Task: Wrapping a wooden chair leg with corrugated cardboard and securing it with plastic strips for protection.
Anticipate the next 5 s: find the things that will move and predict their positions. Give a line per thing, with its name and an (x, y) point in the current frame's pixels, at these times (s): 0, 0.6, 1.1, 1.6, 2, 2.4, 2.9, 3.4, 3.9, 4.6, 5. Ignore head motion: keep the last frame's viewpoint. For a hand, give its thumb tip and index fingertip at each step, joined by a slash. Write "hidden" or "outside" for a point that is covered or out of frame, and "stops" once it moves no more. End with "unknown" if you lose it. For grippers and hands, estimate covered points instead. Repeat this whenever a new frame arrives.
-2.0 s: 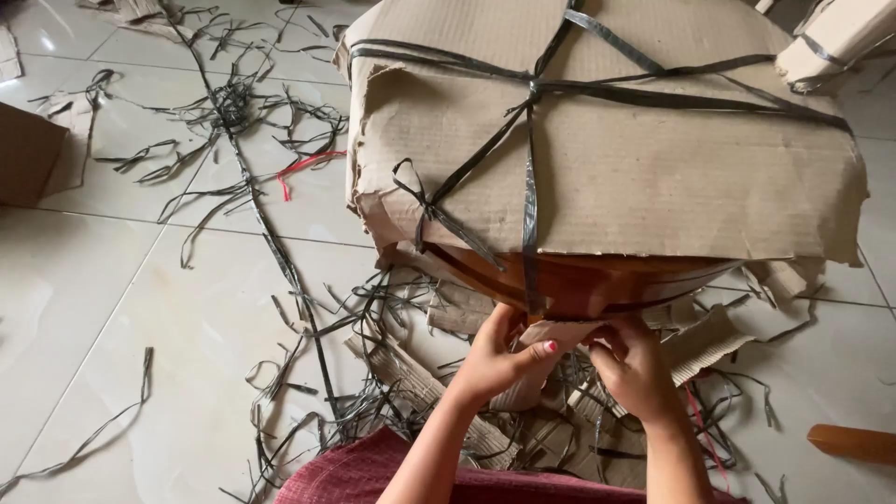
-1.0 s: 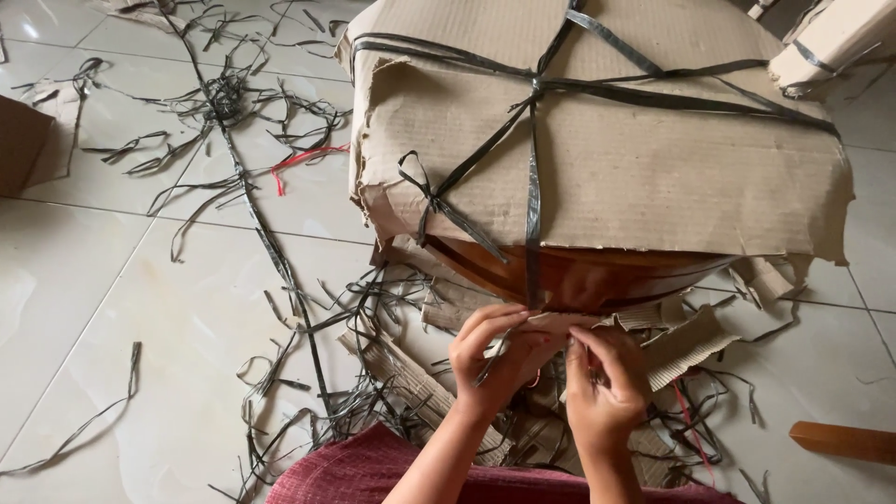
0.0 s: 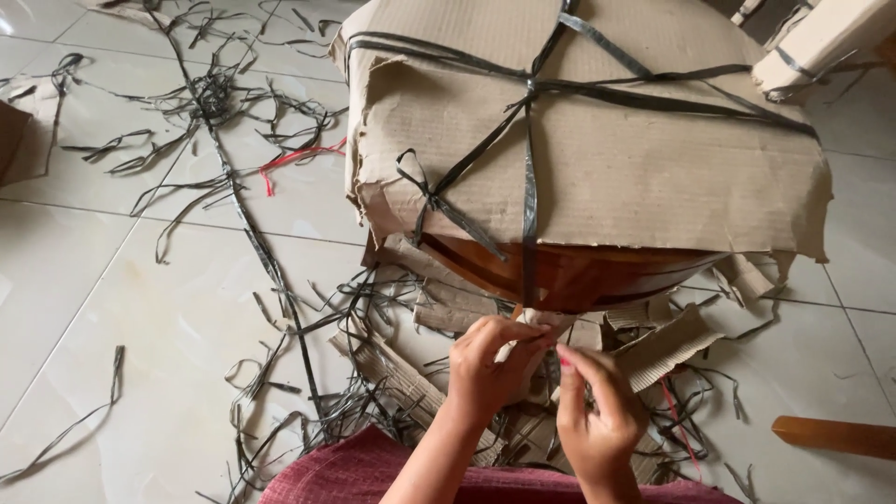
thin grey plastic strip: (553, 340) (549, 358) (566, 352) (561, 346) (566, 339) (566, 340) (561, 341) (538, 328) (544, 334) (532, 319) (533, 321)
left hand: (544, 337)/(534, 336) (550, 347)/(556, 344) (553, 343)/(550, 345) (546, 341)/(557, 351) (543, 344)/(562, 357) (555, 351)/(560, 359) (538, 339)/(537, 339) (511, 317)/(513, 320) (534, 325)/(532, 324) (535, 339)/(534, 329) (535, 329)/(531, 322)
right hand: (569, 361)/(565, 351) (541, 388)/(547, 371) (579, 367)/(578, 355) (563, 347)/(566, 341) (579, 354)/(564, 342) (581, 344)/(570, 341) (600, 356)/(582, 361) (564, 370)/(557, 374) (570, 371)/(563, 379) (539, 346)/(547, 326) (551, 342)/(539, 341)

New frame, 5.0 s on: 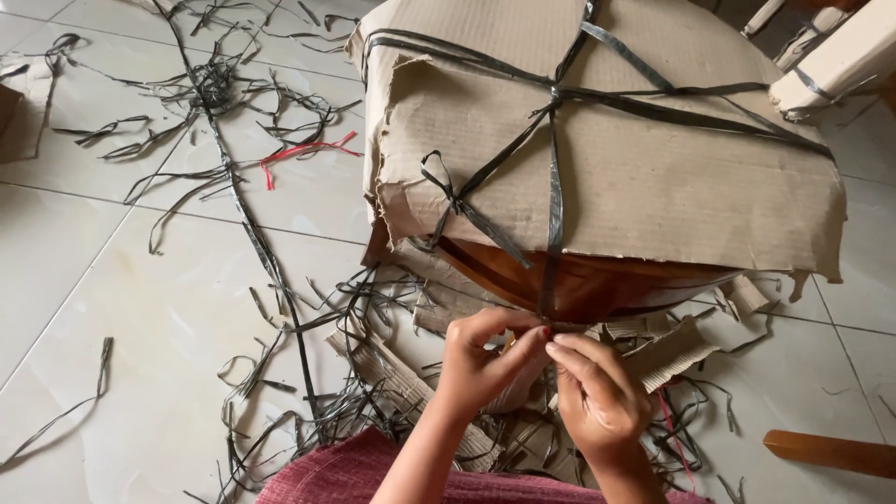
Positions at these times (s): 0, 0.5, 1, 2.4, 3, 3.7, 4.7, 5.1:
left hand: (546, 335)/(542, 328) (539, 349)/(503, 295) (540, 340)/(486, 318) (502, 455)/(507, 439) (477, 410)/(469, 404) (465, 400)/(455, 383) (474, 435)/(488, 421) (493, 428)/(499, 432)
right hand: (562, 349)/(551, 347) (549, 346)/(550, 329) (553, 342)/(551, 325) (567, 428)/(575, 436) (578, 352)/(578, 344) (600, 387)/(598, 403) (498, 435)/(502, 443) (552, 406)/(547, 408)

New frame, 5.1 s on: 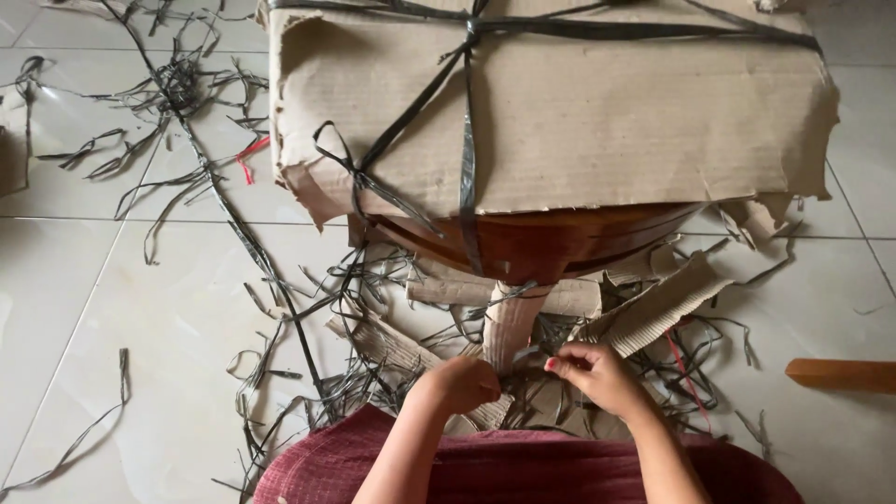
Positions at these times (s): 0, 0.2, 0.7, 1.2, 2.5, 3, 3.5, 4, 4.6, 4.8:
shiny grey plastic strip: hidden hidden hidden hidden (484, 335) (512, 353) (538, 365) (544, 316) (543, 315) (527, 335)
left hand: (492, 395)/(500, 399) (496, 402)/(501, 396) (452, 375)/(459, 369) (409, 361)/(416, 347) (457, 389)/(462, 381) (501, 397)/(513, 361) (486, 380)/(498, 354) (477, 307)/(463, 259) (459, 338)/(467, 342) (492, 348)/(491, 352)
right hand: (549, 368)/(545, 371) (564, 358)/(560, 357) (575, 400)/(565, 382) (445, 433)/(442, 429) (503, 350)/(487, 356) (559, 374)/(562, 392) (573, 377)/(573, 388) (565, 294)/(565, 293) (565, 335)/(562, 315) (557, 353)/(556, 334)

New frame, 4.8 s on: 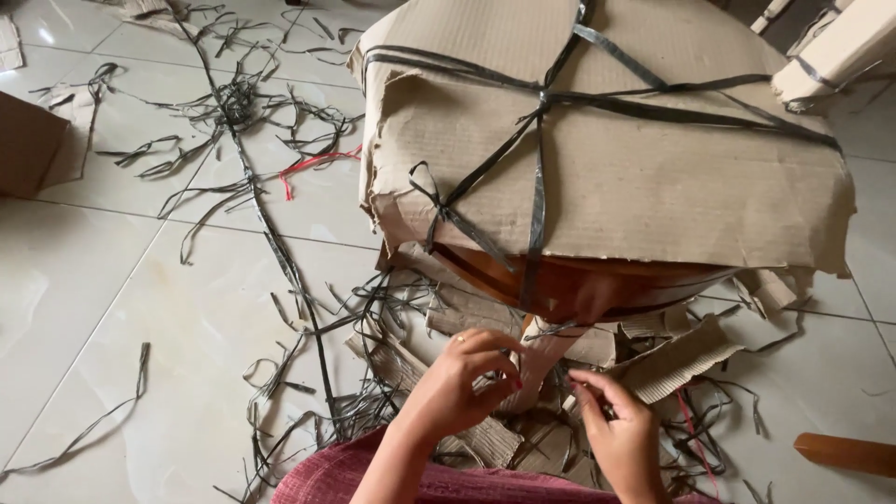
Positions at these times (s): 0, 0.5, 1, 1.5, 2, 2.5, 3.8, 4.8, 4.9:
shiny grey plastic strip: (550, 372) (571, 369) (561, 373) (545, 370) (537, 371) (520, 358) (531, 355) (520, 354) (520, 351)
left hand: (518, 380)/(518, 384) (545, 381)/(551, 366) (549, 377)/(557, 376) (540, 386)/(540, 389) (536, 395)/(532, 392) (507, 359)/(509, 355) (523, 360)/(521, 352) (512, 357)/(520, 355) (516, 351)/(518, 349)
right hand: (575, 394)/(575, 375) (555, 411)/(550, 400) (568, 391)/(569, 368) (548, 384)/(555, 368) (551, 376)/(536, 379) (527, 406)/(524, 390) (488, 378)/(481, 364) (526, 367)/(525, 359) (527, 367)/(521, 359)

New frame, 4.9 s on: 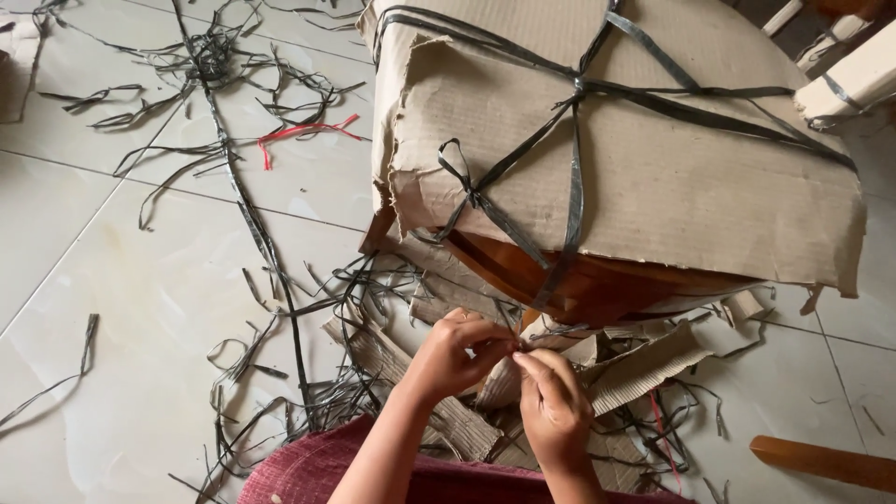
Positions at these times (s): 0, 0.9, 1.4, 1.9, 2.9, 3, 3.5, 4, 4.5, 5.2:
dark grey plastic strip: hidden hidden hidden hidden hidden hidden hidden hidden (457, 400) (519, 380)
left hand: (515, 346)/(517, 345) (514, 357)/(488, 321) (500, 350)/(482, 326) (455, 332)/(443, 305) (386, 349)/(405, 332) (410, 366)/(425, 340) (439, 375)/(450, 386) (443, 399)/(444, 407) (455, 395)/(440, 377) (475, 403)/(483, 418)
right hand: (523, 363)/(518, 355) (536, 353)/(526, 352) (519, 362)/(514, 354) (540, 388)/(542, 372) (463, 376)/(456, 366) (472, 374)/(464, 363) (534, 402)/(532, 377) (496, 453)/(491, 439) (427, 429)/(434, 436) (601, 406)/(587, 390)

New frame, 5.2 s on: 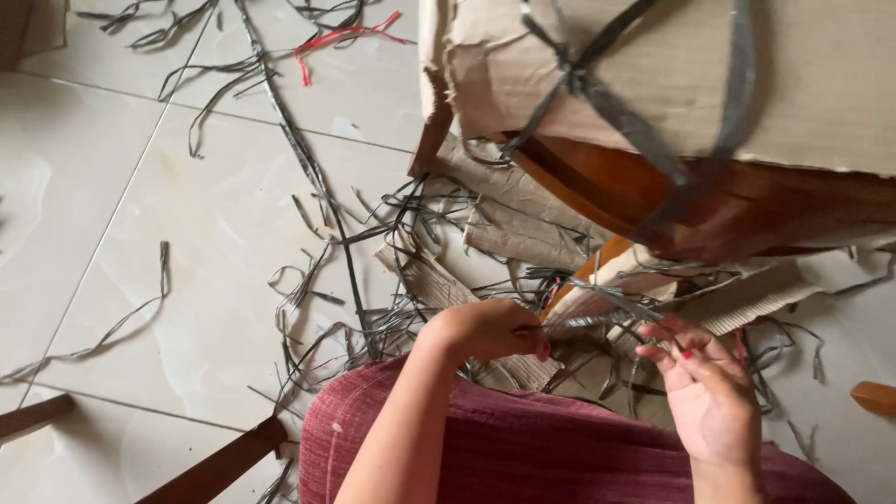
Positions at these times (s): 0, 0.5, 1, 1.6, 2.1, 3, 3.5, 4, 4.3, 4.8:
dark grey plastic strip: (588, 322) (631, 326) (648, 342) (621, 319) (614, 316) (584, 332) (585, 340) (587, 347) (589, 332) (569, 342)
left hand: (536, 344)/(545, 360) (556, 323)/(560, 342) (528, 315)/(526, 305) (558, 283)/(578, 231) (556, 286)/(558, 282) (514, 315)/(525, 326) (572, 351)/(574, 349) (576, 342)/(594, 338) (579, 334)/(592, 339) (571, 340)/(572, 342)
right hand: (686, 356)/(671, 337) (664, 358)/(655, 360) (702, 358)/(698, 357) (630, 288)/(621, 305) (611, 294)/(608, 285) (636, 330)/(626, 329) (597, 354)/(594, 353) (579, 361)/(581, 351) (597, 345)/(602, 320) (568, 338)/(563, 343)

